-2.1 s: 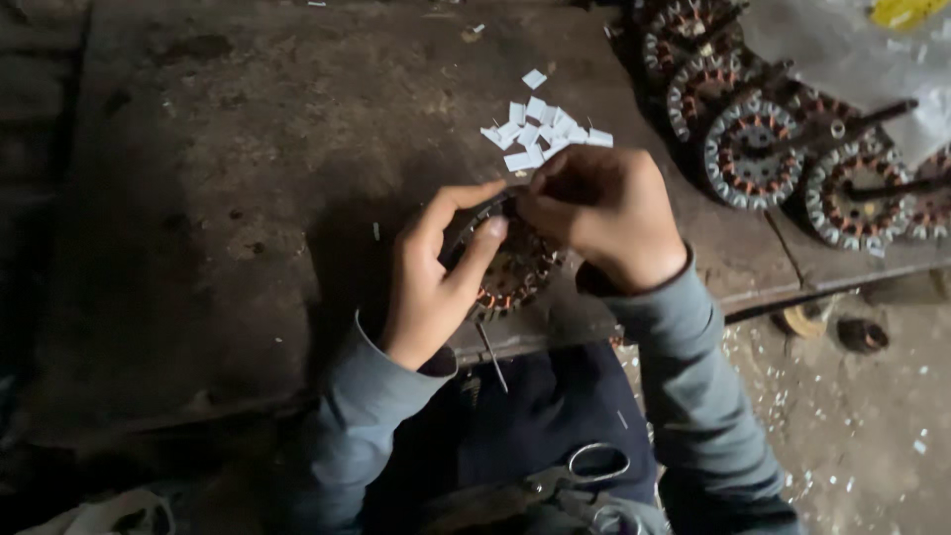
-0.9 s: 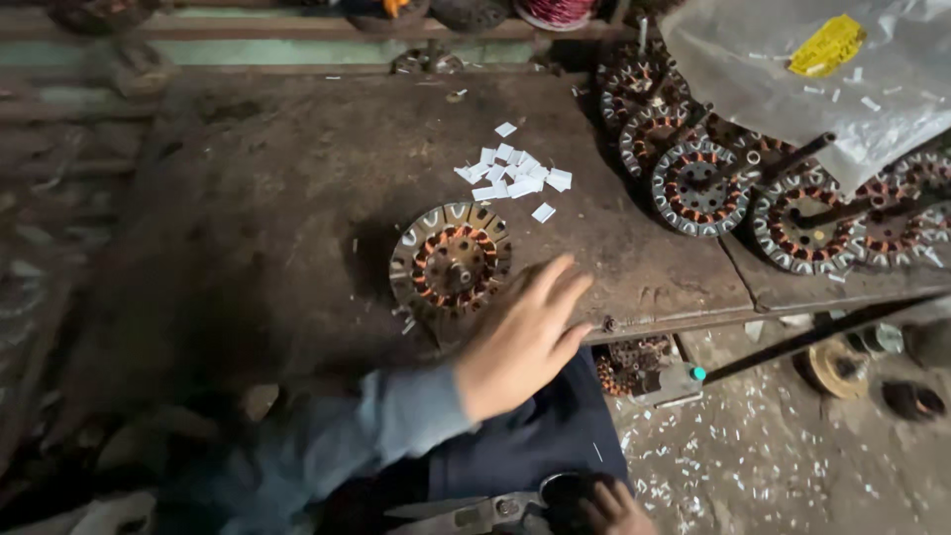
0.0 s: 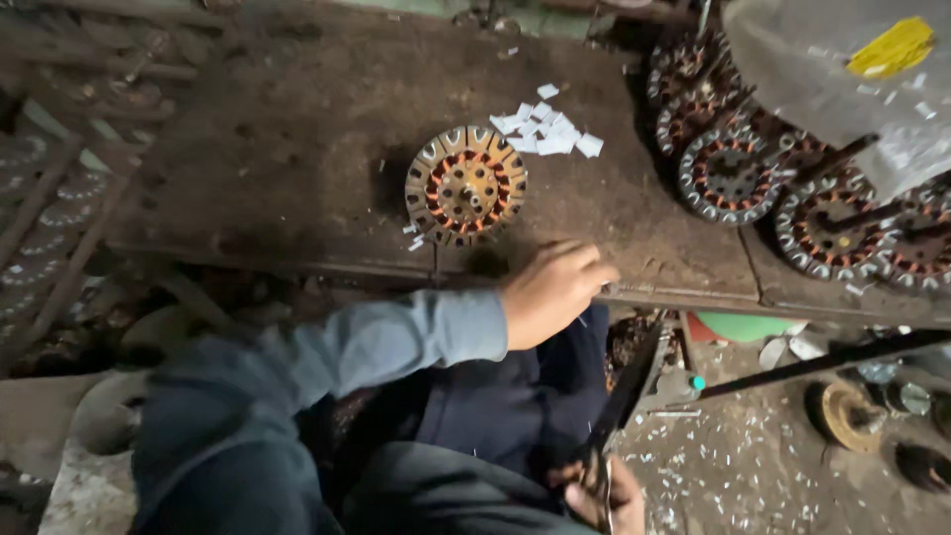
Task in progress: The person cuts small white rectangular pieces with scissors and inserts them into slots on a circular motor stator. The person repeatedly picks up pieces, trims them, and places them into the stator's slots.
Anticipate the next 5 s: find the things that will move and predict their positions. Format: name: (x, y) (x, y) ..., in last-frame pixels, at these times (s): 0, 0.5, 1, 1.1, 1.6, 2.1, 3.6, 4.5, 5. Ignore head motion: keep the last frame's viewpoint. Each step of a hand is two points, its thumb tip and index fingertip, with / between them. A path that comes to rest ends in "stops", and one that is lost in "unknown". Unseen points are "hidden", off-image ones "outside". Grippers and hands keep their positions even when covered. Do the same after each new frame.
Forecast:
large metal scissors: (606, 431) (576, 400) (567, 439) (566, 447) (556, 440) (535, 443) (536, 424) (486, 438) (486, 438)
small white insulation piece: (563, 260) (571, 322) (571, 342) (575, 337) (553, 321) (536, 298) (536, 302) (504, 308) (500, 312)
left hand: (593, 293)/(605, 285) (561, 337)/(568, 320) (563, 356)/(561, 347) (565, 351)/(563, 342) (558, 337)/(561, 321) (529, 304)/(529, 296) (529, 314)/(531, 295) (491, 322)/(494, 307) (486, 322)/(484, 323)
right hand: (572, 484)/(584, 467) (539, 458)/(574, 404) (556, 470)/(569, 472) (549, 476)/(563, 479) (514, 483)/(531, 472) (496, 497)/(515, 477) (497, 473)/(514, 464) (528, 402)/(534, 374) (513, 332)/(514, 317)

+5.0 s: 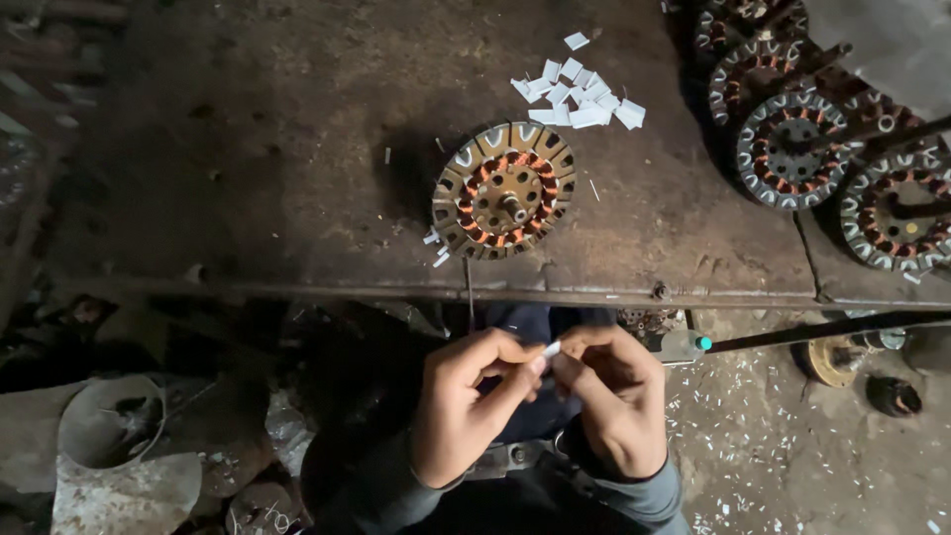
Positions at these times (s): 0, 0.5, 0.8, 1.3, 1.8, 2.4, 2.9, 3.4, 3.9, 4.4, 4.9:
large metal scissors: (517, 455) (517, 455) (517, 455) (517, 455) (517, 455) (517, 455) (517, 455) (517, 455) (517, 455) (513, 439) (594, 433)
circular motor stator with copper windings: (504, 192) (504, 192) (504, 192) (505, 180) (503, 175) (521, 170) (484, 199) (469, 189) (512, 186) stops
small white insulation piece: (551, 351) (497, 323) (464, 316) hidden hidden hidden hidden hidden hidden hidden hidden
small white insulation piece: hidden hidden hidden hidden hidden hidden hidden hidden (606, 241) (553, 357) (442, 324)
left hand: (535, 362)/(531, 363) (491, 341)/(485, 348) (458, 313)/(438, 319) (433, 214)/(426, 180) (436, 217)/(437, 195) (432, 199)/(422, 184) (428, 191)/(417, 179) (414, 186)/(404, 182) (495, 302)/(468, 257) (554, 365)/(546, 351) (444, 337)/(439, 311)
right hand: (560, 361)/(560, 344) (511, 335)/(508, 327) (471, 337)/(473, 316) (456, 210)/(451, 174) (448, 205)/(451, 134) (463, 207)/(450, 156) (443, 184)/(439, 148) (595, 90)/(603, 73) (618, 239)/(624, 236) (579, 456)/(578, 426) (597, 472)/(620, 460)

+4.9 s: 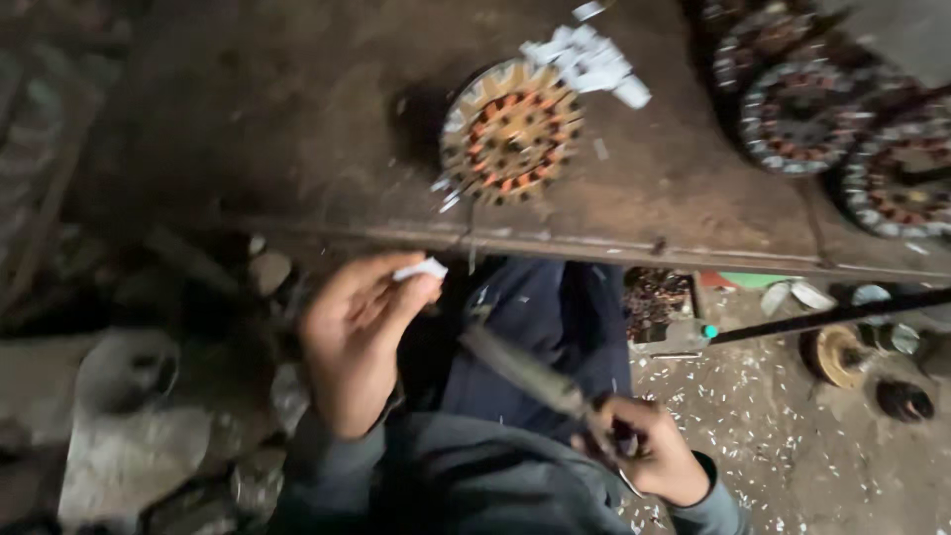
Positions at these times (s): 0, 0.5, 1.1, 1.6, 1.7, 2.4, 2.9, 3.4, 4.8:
large metal scissors: (574, 401) (507, 347) (536, 390) (555, 389) (536, 390) (502, 379) (505, 385) (516, 386) (532, 390)
small white insulation piece: (422, 270) (465, 290) (391, 281) (446, 274) (446, 274) (462, 269) (460, 269) (420, 264) (502, 287)
left hand: (423, 282)/(419, 258) (453, 304)/(449, 293) (398, 294)/(380, 263) (444, 281)/(447, 262) (445, 280)/(444, 265) (457, 280)/(454, 257) (452, 282)/(451, 255) (429, 280)/(429, 246) (499, 301)/(492, 281)
right hand: (576, 442)/(599, 430) (481, 418)/(515, 366) (543, 425)/(570, 420) (540, 456)/(542, 439) (531, 462)/(529, 442) (491, 448)/(509, 441) (501, 441)/(506, 441) (519, 468)/(509, 454) (520, 450)/(525, 445)

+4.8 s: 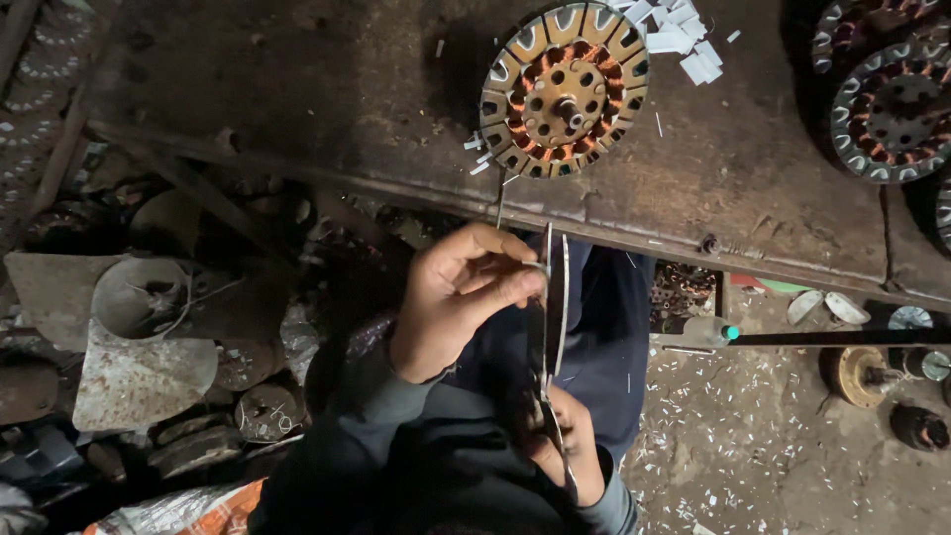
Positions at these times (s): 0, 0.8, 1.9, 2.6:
large metal scissors: (547, 374) (528, 403) (524, 379) (524, 379)
small white insulation piece: (535, 267) (483, 251) (546, 323) (556, 280)
left hand: (528, 282)/(525, 259) (470, 255)/(465, 238) (533, 324)/(542, 319) (537, 286)/(546, 271)
right hand: (526, 433)/(531, 427) (575, 437)/(564, 390) (567, 328)/(563, 323) (574, 297)/(577, 284)

